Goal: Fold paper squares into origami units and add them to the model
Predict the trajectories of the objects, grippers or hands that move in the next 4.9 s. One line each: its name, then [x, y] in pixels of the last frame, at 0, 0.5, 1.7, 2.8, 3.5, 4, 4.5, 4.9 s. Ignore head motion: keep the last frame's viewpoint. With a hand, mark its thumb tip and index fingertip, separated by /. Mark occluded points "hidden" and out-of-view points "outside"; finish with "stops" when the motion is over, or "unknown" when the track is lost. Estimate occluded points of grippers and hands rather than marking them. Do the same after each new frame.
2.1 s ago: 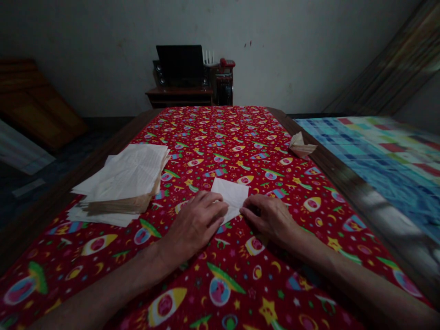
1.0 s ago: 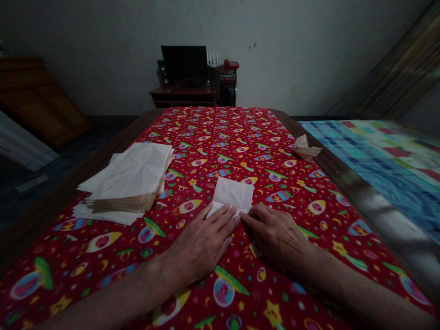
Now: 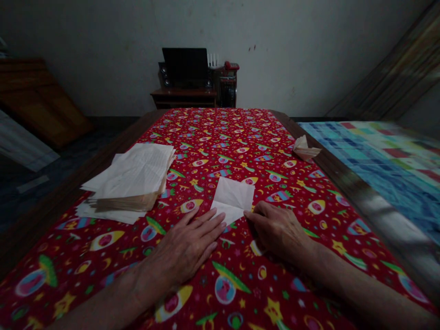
white folded paper: [232, 200] [232, 201] [245, 215] [239, 206] [237, 204] stops
left hand: [215, 242]/[229, 226] [216, 237]/[224, 232] [225, 225]/[233, 221] [224, 229]/[236, 223] [223, 231]/[234, 226] [219, 225]/[238, 221] [220, 233]/[239, 226] [221, 233]/[238, 227]
right hand: [256, 221]/[247, 218] [254, 219]/[245, 216] [262, 230]/[254, 232] [253, 230]/[246, 232] [244, 211]/[255, 221] [244, 212]/[254, 218] stops

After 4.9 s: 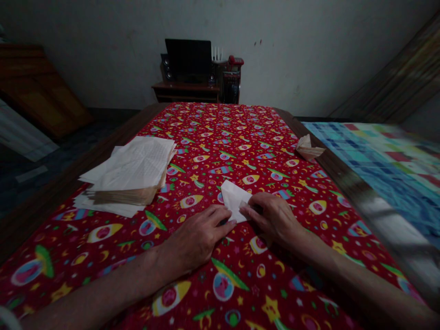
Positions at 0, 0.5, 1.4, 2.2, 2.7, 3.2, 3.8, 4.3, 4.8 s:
left hand: [220, 230]/[237, 224] [220, 230]/[239, 225] [220, 231]/[239, 224] [221, 232]/[241, 224] [236, 215]/[239, 217] [237, 212]/[242, 181] [237, 211]/[246, 183] [235, 201]/[237, 188] [229, 191]/[233, 192]
right hand: [245, 209]/[253, 214] [250, 205]/[253, 207] [271, 242]/[261, 219] [243, 248]/[235, 211] [243, 217]/[243, 214] [256, 211]/[265, 206] [261, 211]/[263, 212] [263, 210]/[263, 213] [262, 211]/[260, 217]

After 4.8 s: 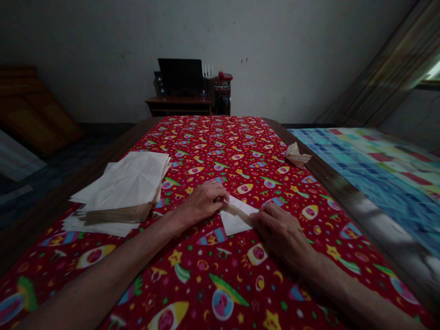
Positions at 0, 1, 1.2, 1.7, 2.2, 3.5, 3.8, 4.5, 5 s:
white folded paper: [238, 215] [238, 213] [239, 213] [238, 212] [240, 212] [238, 212] [238, 212] [238, 212] [241, 204]
left hand: [224, 201]/[228, 202] [231, 207]/[227, 207] [227, 206]/[226, 209] [217, 214]/[223, 212] [222, 225]/[239, 211] [219, 244]/[230, 220] [220, 231]/[227, 218] [225, 213]/[223, 199] [225, 200]/[218, 204]
right hand: [257, 219]/[256, 226] [248, 207]/[249, 208] [252, 207]/[249, 211] [260, 215]/[251, 216] [261, 218]/[251, 218] [260, 239]/[251, 214] [259, 229]/[251, 216] [252, 211]/[254, 198] [258, 201]/[258, 196]

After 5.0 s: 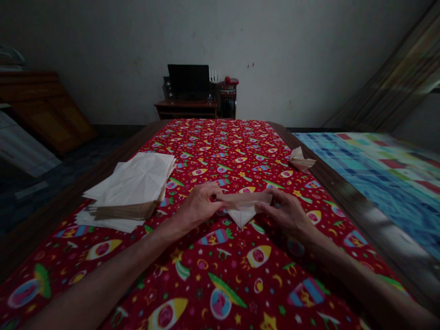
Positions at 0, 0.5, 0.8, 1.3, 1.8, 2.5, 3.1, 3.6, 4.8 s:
left hand: [226, 202]/[220, 206] [227, 210]/[227, 212] [229, 214]/[234, 212] [235, 216]/[240, 213] [229, 206]/[225, 213] [229, 204]/[222, 209] [229, 204]/[223, 203] [236, 217]/[247, 209] [243, 235]/[252, 218]
right hand: [259, 204]/[259, 199] [261, 216]/[261, 221] [263, 215]/[263, 222] [264, 219]/[260, 223] [264, 212]/[268, 221] [266, 216]/[274, 227] [266, 218]/[275, 226] [266, 218]/[274, 226] [254, 250]/[249, 215]

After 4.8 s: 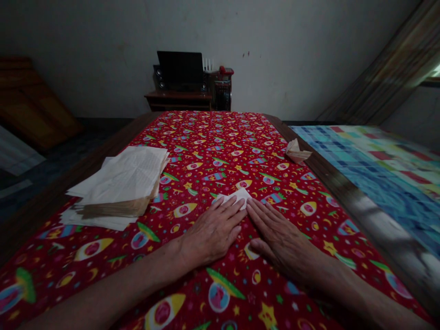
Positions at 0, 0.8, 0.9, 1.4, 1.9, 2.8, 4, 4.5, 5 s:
white folded paper: [240, 200] [241, 200] [240, 197] [236, 200] [234, 199] [233, 197] [236, 197] [237, 195] [228, 195]
left hand: [241, 228]/[250, 211] [231, 219]/[237, 206] [235, 221]/[243, 206] [217, 209]/[222, 202] [212, 207]/[223, 196] [212, 206]/[223, 196] [226, 201]/[226, 198] [226, 195]/[230, 184] [230, 202]/[232, 207]
right hand: [251, 242]/[246, 208] [251, 236]/[247, 210] [245, 233]/[241, 209] [245, 213]/[248, 217] [242, 211]/[247, 215] [248, 209]/[240, 207] [245, 210]/[245, 212] [250, 204]/[251, 209] [242, 207]/[239, 210]

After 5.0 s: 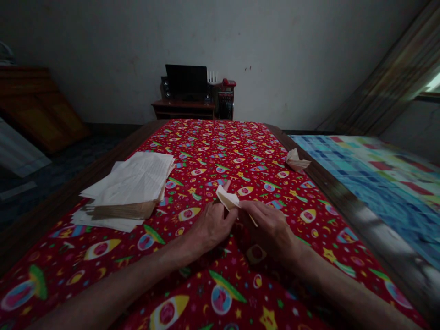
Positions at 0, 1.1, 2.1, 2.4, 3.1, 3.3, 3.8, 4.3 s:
white folded paper: [230, 201] [241, 215] [240, 220] stops
left hand: [233, 207]/[234, 212] [228, 213]/[242, 201] [230, 217]/[240, 207] [229, 219]/[239, 210] [232, 231]/[240, 232] [232, 232]/[239, 233] [229, 230]/[240, 230] [232, 225]/[235, 225]
right hand: [244, 213]/[240, 215] [253, 215]/[246, 204] [253, 216]/[244, 215] [255, 221]/[244, 219] [252, 223]/[241, 215] [253, 225]/[240, 214] [252, 233]/[247, 231] [249, 230]/[242, 228]

